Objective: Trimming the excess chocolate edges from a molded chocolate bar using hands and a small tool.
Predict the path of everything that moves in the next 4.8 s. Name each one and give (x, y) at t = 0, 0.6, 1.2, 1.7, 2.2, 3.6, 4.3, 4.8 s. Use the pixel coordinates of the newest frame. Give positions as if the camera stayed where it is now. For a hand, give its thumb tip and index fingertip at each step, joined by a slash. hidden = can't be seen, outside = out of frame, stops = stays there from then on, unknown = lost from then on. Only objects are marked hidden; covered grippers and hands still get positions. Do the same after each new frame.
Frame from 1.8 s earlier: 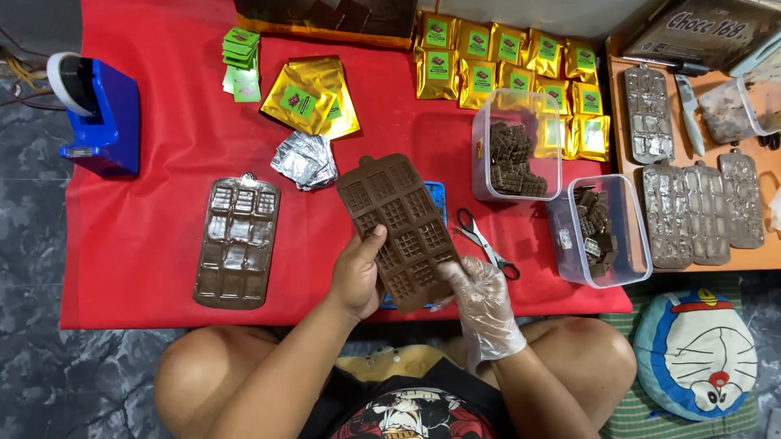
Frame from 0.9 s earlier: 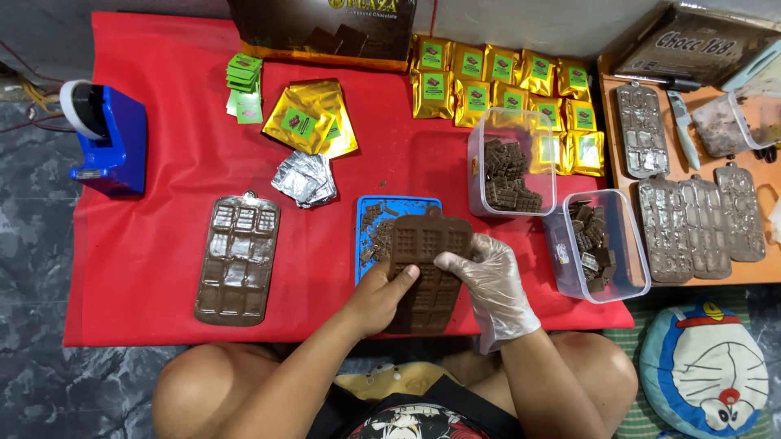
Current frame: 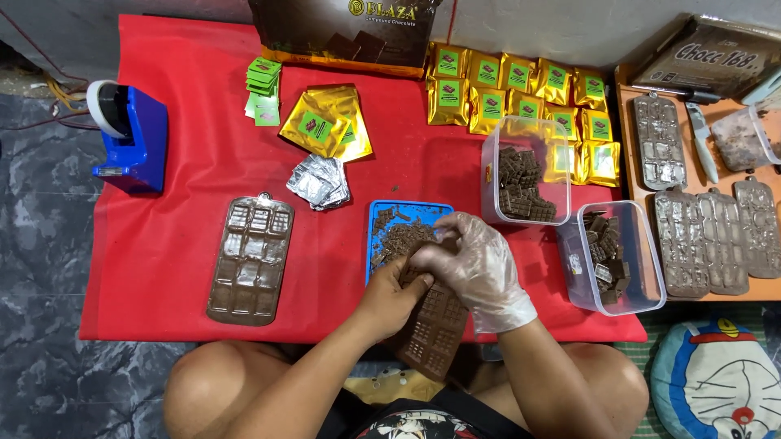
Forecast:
brown silicone chocolate mold (empty): (436, 315) (435, 306) (433, 297) (428, 304) (419, 289) (409, 259) (422, 260) (419, 244)
left hand: (430, 280)/(435, 269) (428, 279)/(433, 272) (427, 279)/(432, 275) (423, 273)/(430, 266) (410, 261)/(414, 256) (394, 255)/(400, 246) (397, 250)/(417, 253) (396, 250)/(411, 261)
right hand: (414, 254)/(432, 230) (411, 256)/(412, 242) (425, 262)/(409, 236) (423, 271)/(412, 220) (420, 251)/(430, 201) (451, 240)/(451, 219) (463, 234)/(463, 212) (382, 274)/(459, 200)

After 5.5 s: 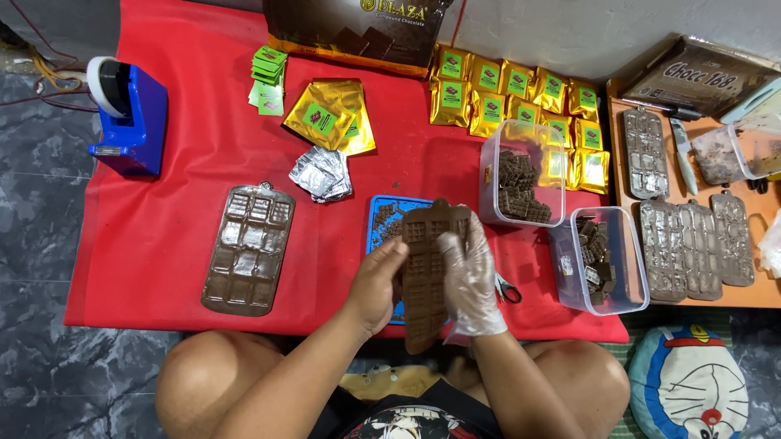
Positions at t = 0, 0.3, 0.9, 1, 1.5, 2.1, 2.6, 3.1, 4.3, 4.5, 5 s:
brown silicone chocolate mold (empty): (428, 271) (421, 241) (418, 260) (413, 255) (402, 253) (454, 265) (420, 258) (397, 243) (209, 120) stops
left hand: (406, 247)/(421, 235) (402, 244)/(422, 237) (397, 239)/(415, 228) (397, 238)/(415, 227) (381, 229)/(390, 209) (398, 241)/(385, 232) (398, 250)/(409, 235) (376, 244)/(377, 226) (247, 205)/(199, 167) (300, 247)/(228, 202) (308, 263)/(235, 207)
right hand: (435, 231)/(453, 204) (413, 260)/(454, 201) (445, 258)/(442, 240) (432, 248)/(418, 239) (401, 319)/(410, 265) (467, 251)/(463, 241) (470, 250)/(457, 232) (506, 252)/(463, 248) (472, 257)/(445, 258) (466, 268)/(462, 252) (489, 273)/(491, 256)

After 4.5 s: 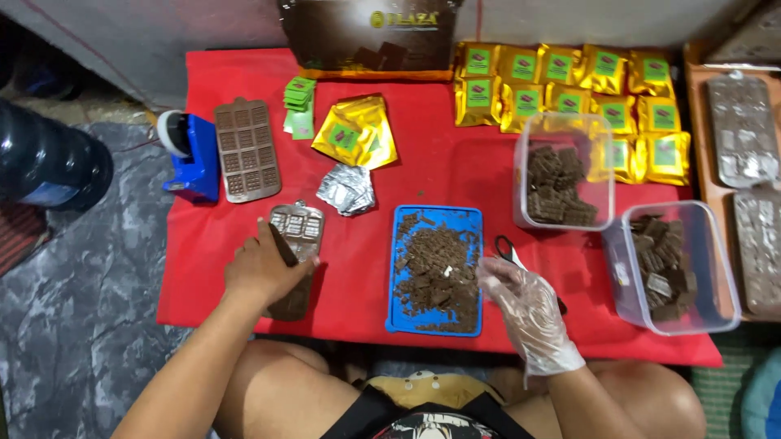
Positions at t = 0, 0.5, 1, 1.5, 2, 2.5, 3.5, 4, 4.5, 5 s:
chocolate-filled glossy mold: (293, 259) (296, 256) (351, 263) (446, 277) (449, 276) (459, 282) stops
left hand: (317, 260)/(259, 221) (326, 274)/(263, 226) (352, 270)/(341, 236) (475, 311)/(408, 246) (413, 263)/(422, 262) (421, 267)/(430, 266) stops
right hand: (480, 279)/(479, 261) (499, 285)/(503, 267) (473, 305)/(467, 287) (464, 280)/(449, 261) (459, 264)/(461, 250) (476, 258)/(474, 254) (471, 256)/(475, 251) (469, 258)/(469, 254) (474, 261)/(477, 258) (469, 262)/(473, 261)

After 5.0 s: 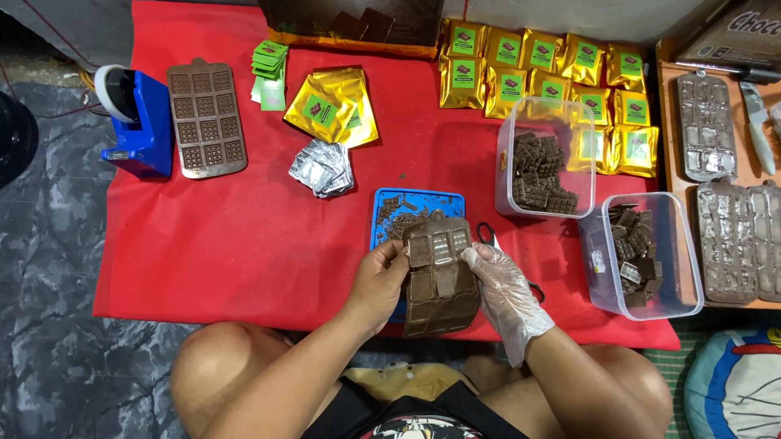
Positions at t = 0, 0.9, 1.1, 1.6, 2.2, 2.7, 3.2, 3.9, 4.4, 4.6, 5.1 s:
chocolate-filled glossy mold: (441, 276) (431, 269) (424, 267) (426, 275) (414, 262) (424, 264) (424, 268) stops
left hand: (410, 251)/(418, 253) (413, 252)/(420, 248) (416, 253)/(422, 256) (412, 253)/(420, 250) (396, 239)/(405, 238) (405, 243)/(410, 249) (407, 244)/(410, 249) (407, 250)/(413, 244) (406, 251)/(411, 257) (407, 252)/(414, 252) (410, 252)/(415, 248)
right hand: (456, 249)/(460, 249) (439, 270)/(468, 226) (417, 281)/(433, 252) (451, 252)/(463, 248) (459, 255)/(458, 247) (454, 255)/(462, 257) (453, 252)/(459, 257) (446, 257)/(454, 260) (446, 258)/(457, 261) (449, 258)/(459, 258) (452, 255)/(460, 256)

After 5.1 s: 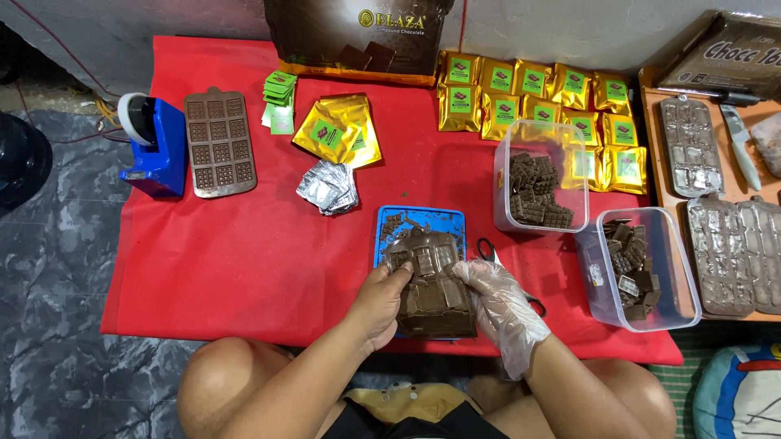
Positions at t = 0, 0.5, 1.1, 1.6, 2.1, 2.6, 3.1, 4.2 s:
chocolate-filled glossy mold: (431, 283) (432, 284) (439, 287) (438, 287) (438, 288) (443, 288) (443, 294) (459, 277)
right hand: (453, 267)/(461, 268) (449, 268)/(459, 274) (455, 278)/(473, 281) (456, 271)/(463, 269) (448, 274)/(466, 272) (460, 275)/(466, 286) (458, 269)/(466, 285) (481, 277)/(490, 292)

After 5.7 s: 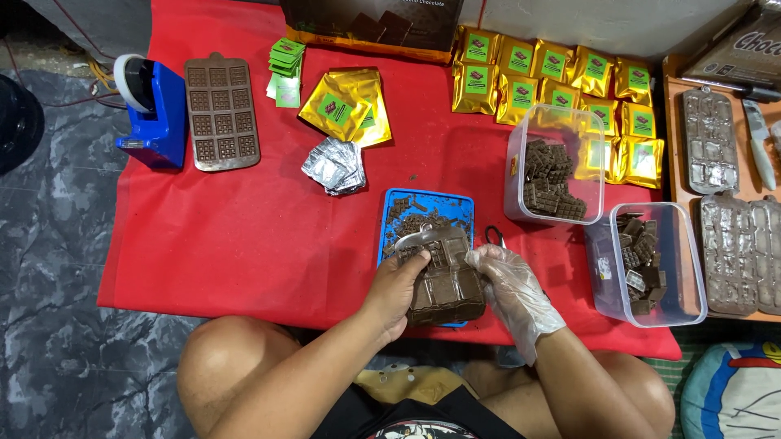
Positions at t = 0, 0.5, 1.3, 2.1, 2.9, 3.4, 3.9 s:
chocolate-filled glossy mold: (441, 276) (440, 276) (440, 277) (446, 280) (458, 311) (454, 304) (458, 276)
left hand: (429, 251)/(434, 254) (429, 255)/(429, 249) (431, 259)/(427, 251) (434, 232)/(439, 255) (437, 273)/(441, 275) (431, 268)/(433, 269) (430, 257)/(444, 260)
right hand: (463, 261)/(466, 261) (460, 257)/(465, 260) (465, 264)/(470, 266) (467, 265)/(472, 260) (476, 257)/(476, 249) (483, 251)/(476, 251) (480, 250)/(482, 243)

